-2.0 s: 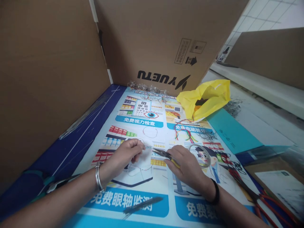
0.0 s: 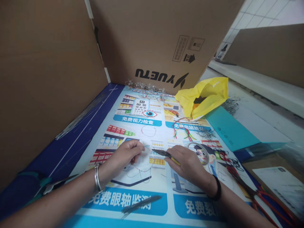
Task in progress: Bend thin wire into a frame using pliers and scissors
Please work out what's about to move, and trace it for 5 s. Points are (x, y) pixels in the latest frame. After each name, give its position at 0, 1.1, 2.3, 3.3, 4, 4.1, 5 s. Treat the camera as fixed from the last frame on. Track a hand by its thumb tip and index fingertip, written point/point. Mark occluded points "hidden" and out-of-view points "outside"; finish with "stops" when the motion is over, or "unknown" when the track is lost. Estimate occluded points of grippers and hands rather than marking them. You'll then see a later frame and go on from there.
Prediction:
yellow-handled needle-nose pliers: (167, 155) (167, 153) (161, 148) (157, 148) (157, 149) (158, 149) (160, 149)
left hand: (145, 147)/(142, 153) (148, 149)/(151, 151) (141, 140)/(139, 148) (145, 143)/(146, 152) (148, 144)/(149, 150) (148, 143)/(149, 149) (155, 146)/(153, 150)
right hand: (167, 158)/(168, 156) (167, 157)/(166, 155) (155, 154)/(157, 152) (155, 151)/(155, 155) (155, 151)/(154, 154) (155, 151)/(155, 154) (157, 151)/(159, 156)

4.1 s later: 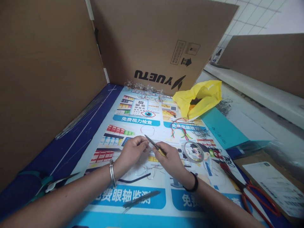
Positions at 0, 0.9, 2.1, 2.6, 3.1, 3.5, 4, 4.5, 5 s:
yellow-handled needle-nose pliers: (157, 147) (159, 147) (165, 148) (165, 152) (165, 154) stops
left hand: (148, 142)/(148, 147) (154, 144)/(152, 149) (151, 147)/(149, 147) (150, 144)/(149, 144) (151, 145)/(149, 144) (151, 144)/(150, 144) (151, 145)/(150, 145) (150, 147)/(150, 147) (149, 147)/(148, 151)
right hand: (154, 149)/(154, 152) (156, 149)/(157, 154) (161, 151)/(161, 150) (165, 157)/(165, 154) (165, 157)/(165, 155) (165, 158)/(164, 155) (164, 159)/(162, 156) (163, 160)/(165, 160) (164, 159)/(164, 158)

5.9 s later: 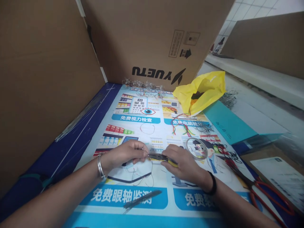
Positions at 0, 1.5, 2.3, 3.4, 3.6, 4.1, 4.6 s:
yellow-handled needle-nose pliers: (163, 158) (166, 152) stops
thin bent wire frame: (143, 165) (147, 158) (148, 160) (150, 157) stops
left hand: (148, 155)/(149, 160) (148, 145)/(143, 154) (147, 145)/(142, 154) (145, 145)/(144, 152) (145, 146)/(144, 152) (145, 147)/(145, 153) (146, 148)/(146, 154)
right hand: (164, 164)/(162, 158) (165, 157)/(170, 159) (165, 159)/(167, 158) (167, 155)/(168, 152) (167, 155)/(167, 152) (167, 155)/(167, 152) (167, 156)/(169, 154)

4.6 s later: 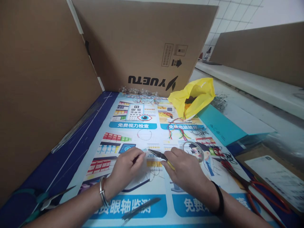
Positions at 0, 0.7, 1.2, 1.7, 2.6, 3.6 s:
yellow-handled needle-nose pliers: (163, 157) (165, 156) (166, 153) (164, 153) (162, 155) (143, 165)
thin bent wire frame: (148, 163) (147, 162) (145, 156) (133, 146) (122, 144) (129, 153)
left hand: (143, 154)/(143, 161) (143, 154)/(143, 159) (141, 150)/(139, 154) (127, 136)/(123, 142) (119, 135)/(116, 139) (129, 141)/(127, 148)
right hand: (164, 161)/(166, 159) (165, 160)/(168, 160) (165, 157)/(166, 155) (163, 158)/(162, 152) (162, 160)/(162, 153) (144, 169)/(143, 161)

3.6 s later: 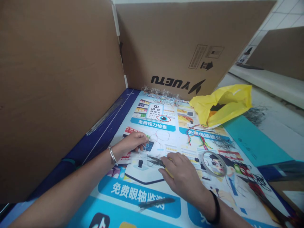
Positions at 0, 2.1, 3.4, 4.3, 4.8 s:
yellow-handled needle-nose pliers: (161, 163) outside (281, 143) (185, 163) (184, 162)
thin bent wire frame: (151, 149) (153, 158) stops
left hand: (150, 139)/(146, 144) (130, 122)/(129, 124) (162, 163)/(166, 149) (119, 226)/(132, 208) outside/(147, 202)
right hand: (162, 168)/(161, 160) outside (277, 154)/(273, 140) (186, 169)/(185, 158) (184, 171)/(184, 158)

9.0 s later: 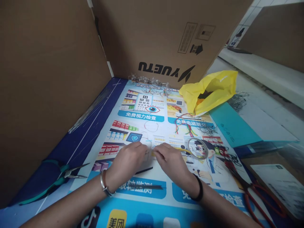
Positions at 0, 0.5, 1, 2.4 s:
left hand: (143, 151)/(146, 155) (149, 148)/(149, 150) (151, 146)/(151, 148) (150, 146)/(148, 151)
right hand: (156, 152)/(153, 153) (157, 149)/(156, 150) (157, 147)/(157, 148) (155, 146)/(155, 148)

